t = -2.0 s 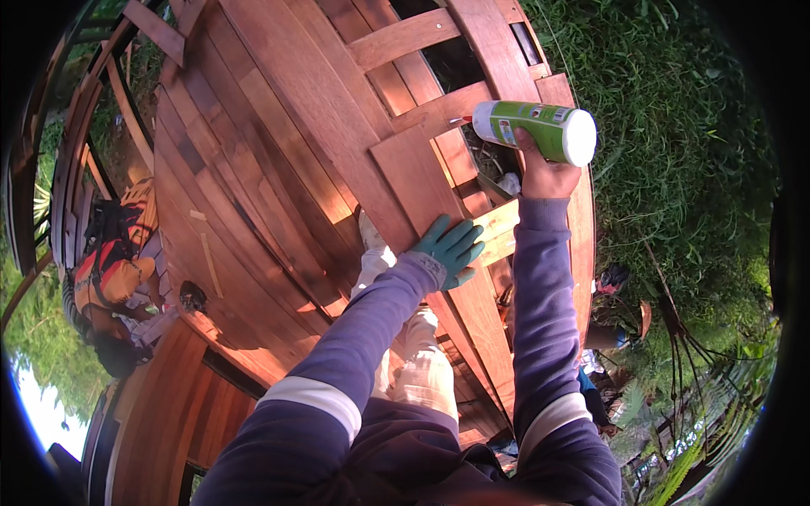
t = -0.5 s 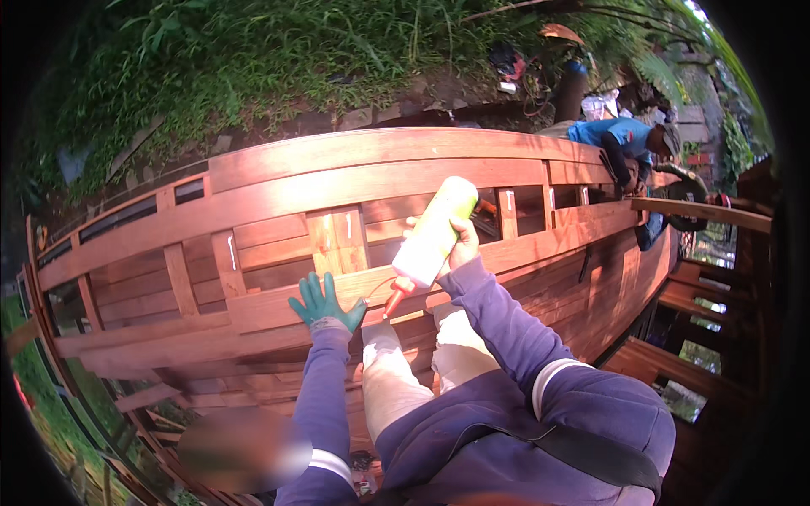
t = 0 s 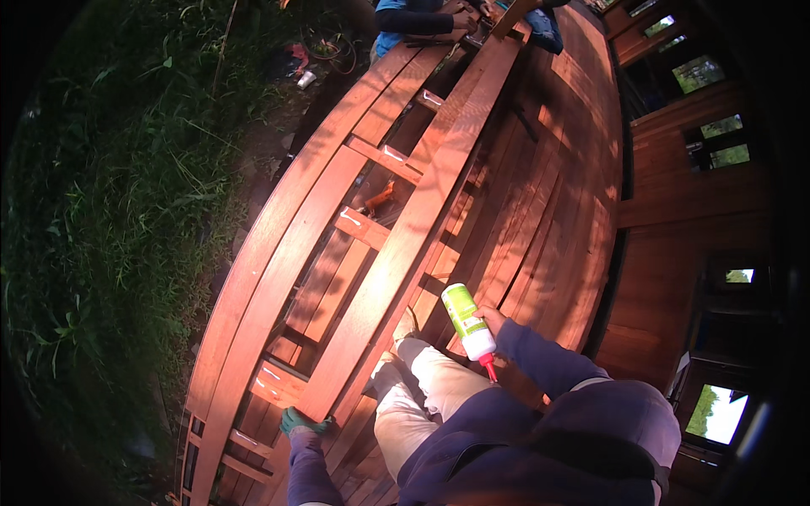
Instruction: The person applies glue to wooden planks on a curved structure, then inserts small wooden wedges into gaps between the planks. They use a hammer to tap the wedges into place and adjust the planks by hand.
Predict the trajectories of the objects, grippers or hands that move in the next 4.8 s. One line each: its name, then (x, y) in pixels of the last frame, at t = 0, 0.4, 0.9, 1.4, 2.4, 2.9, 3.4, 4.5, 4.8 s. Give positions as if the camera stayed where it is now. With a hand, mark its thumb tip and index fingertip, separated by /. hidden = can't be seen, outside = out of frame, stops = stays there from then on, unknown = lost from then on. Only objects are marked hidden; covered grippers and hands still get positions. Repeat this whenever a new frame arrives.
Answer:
green and white glue bottle with red nozzle: (468, 324) (461, 326) (290, 273) (252, 260) stops
long reddish wooden plank: (413, 234) (408, 232) (413, 233) (414, 236) (426, 229) (426, 238) (404, 230) (379, 207) (374, 206)
left hand: (331, 420)/(290, 405) (332, 419)/(293, 397) (350, 395)/(315, 375) (351, 394)/(316, 375) (341, 407)/(325, 411) (328, 438)/(320, 449) (325, 440)/(309, 446) (316, 391)/(273, 367) (309, 385)/(269, 359)
right hand: (471, 314)/(456, 323) (459, 324)/(450, 322) (298, 250)/(291, 251) (258, 234)/(254, 251) (408, 290)/(408, 289) (480, 257)/(538, 231) (368, 337)/(369, 336) (346, 279)/(350, 287) (339, 281)/(346, 288)

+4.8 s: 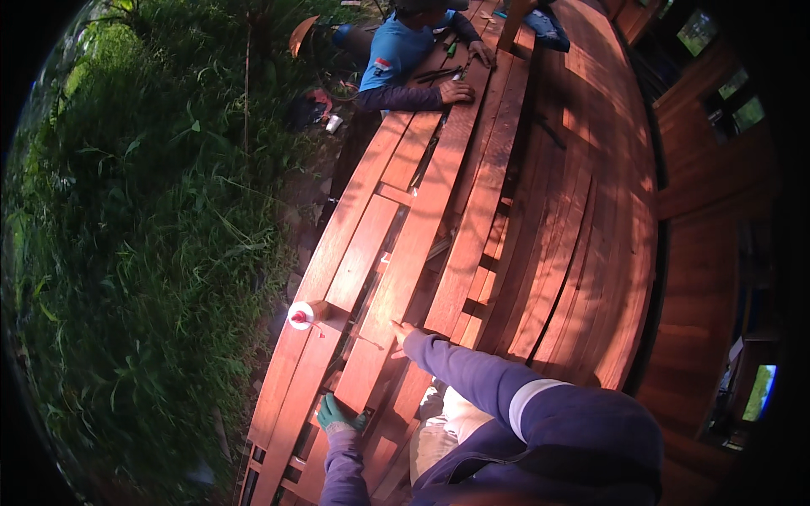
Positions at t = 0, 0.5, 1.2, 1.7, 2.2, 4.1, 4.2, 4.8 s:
long reddish wooden plank: (413, 247) (409, 259) (387, 290) (379, 309) (379, 309) (419, 235) (419, 235) (414, 258)
left hand: (364, 415)/(326, 393) (365, 409)/(330, 386) (355, 394)/(326, 375) (374, 432)/(345, 435) (401, 436)/(394, 435) (391, 269)/(407, 268) (392, 269)/(408, 261) (419, 315)/(406, 290)
right hand: (386, 320)/(394, 325) (414, 354)/(420, 357) (472, 354)/(478, 355) (529, 376)/(535, 375) (498, 393)/(504, 394) (565, 198)/(564, 191) (563, 193)/(563, 186) (563, 178)/(563, 176)

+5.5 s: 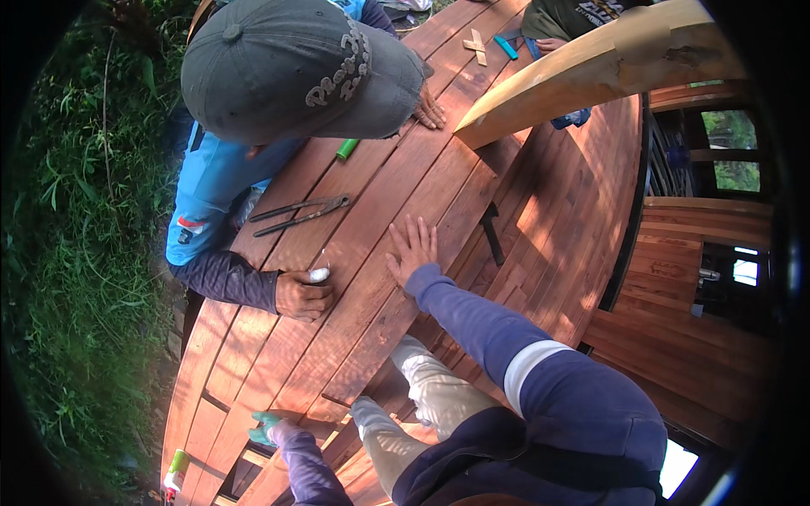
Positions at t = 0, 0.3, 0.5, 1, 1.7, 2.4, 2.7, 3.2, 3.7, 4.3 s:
long reddish wooden plank: (259, 383) (273, 370) stops
pair of small wooden wedges: (476, 47) (476, 47) (476, 47) (476, 47) (476, 52) (431, 177) (390, 165) (428, 189) (416, 194) (390, 163)
left hand: (254, 410)/(253, 426) (374, 314)/(347, 303) (375, 309)/(345, 299) (369, 316)/(341, 307) (343, 267)/(312, 286) unknown
right hand: (390, 255)/(393, 223) (386, 256)/(392, 225) (386, 257)/(391, 227) (508, 92)/(511, 81) (480, 60)/(482, 53) (442, 181)/(436, 175) (404, 151)/(396, 153) (438, 176)/(430, 179) (436, 179)/(426, 183) (405, 154)/(397, 156)

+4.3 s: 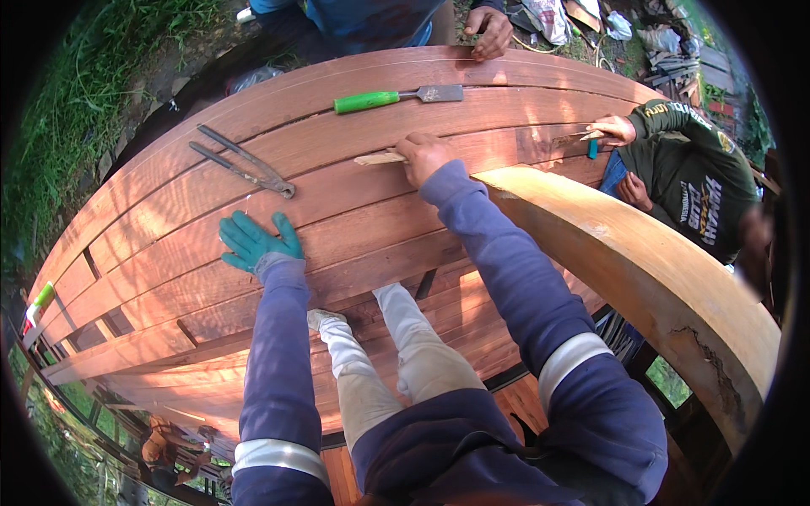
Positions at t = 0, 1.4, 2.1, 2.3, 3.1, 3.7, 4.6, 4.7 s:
pair of small wooden wedges: (381, 158) (404, 178) (398, 176) (400, 176) (398, 177) stops
left hand: (277, 215)/(236, 212) (272, 216)/(235, 213) (267, 207)/(228, 211) (274, 196)/(229, 208) (283, 195)/(237, 205) (277, 196)/(230, 206) stops
right hand: (408, 157)/(399, 151) (414, 197)/(413, 185) (411, 191)/(405, 177) (414, 191)/(409, 179) (420, 187)/(419, 173) (416, 191)/(414, 180) stops

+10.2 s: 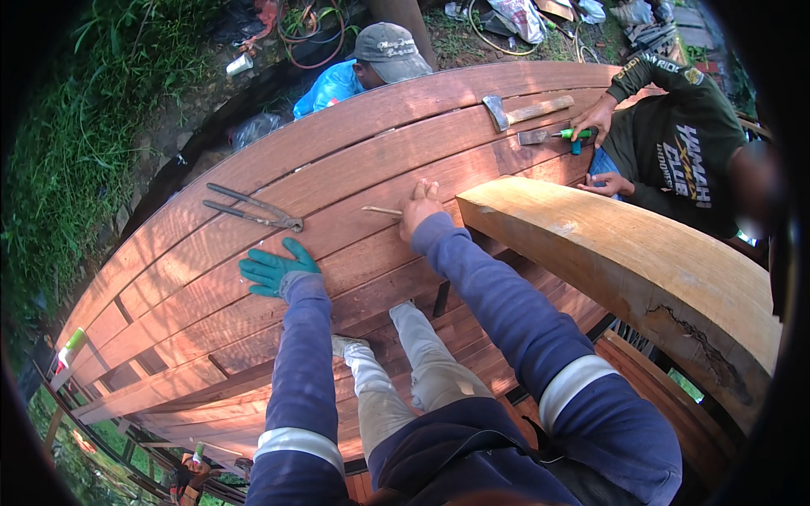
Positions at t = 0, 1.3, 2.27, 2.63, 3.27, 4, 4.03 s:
pair of small wooden wedges: (383, 210) (391, 265) stops
left hand: (287, 239)/(248, 251) (284, 240)/(246, 253) (361, 304)/(343, 278) (328, 290)/(306, 270) (281, 271)/(247, 259) (228, 245)/(197, 247) (228, 245)/(197, 248)
right hand: (409, 219)/(408, 207) (400, 257)/(396, 228) (397, 242)/(405, 215) (397, 240)/(405, 215) (396, 242)/(405, 215) (399, 254)/(400, 226) (399, 255)/(400, 227)

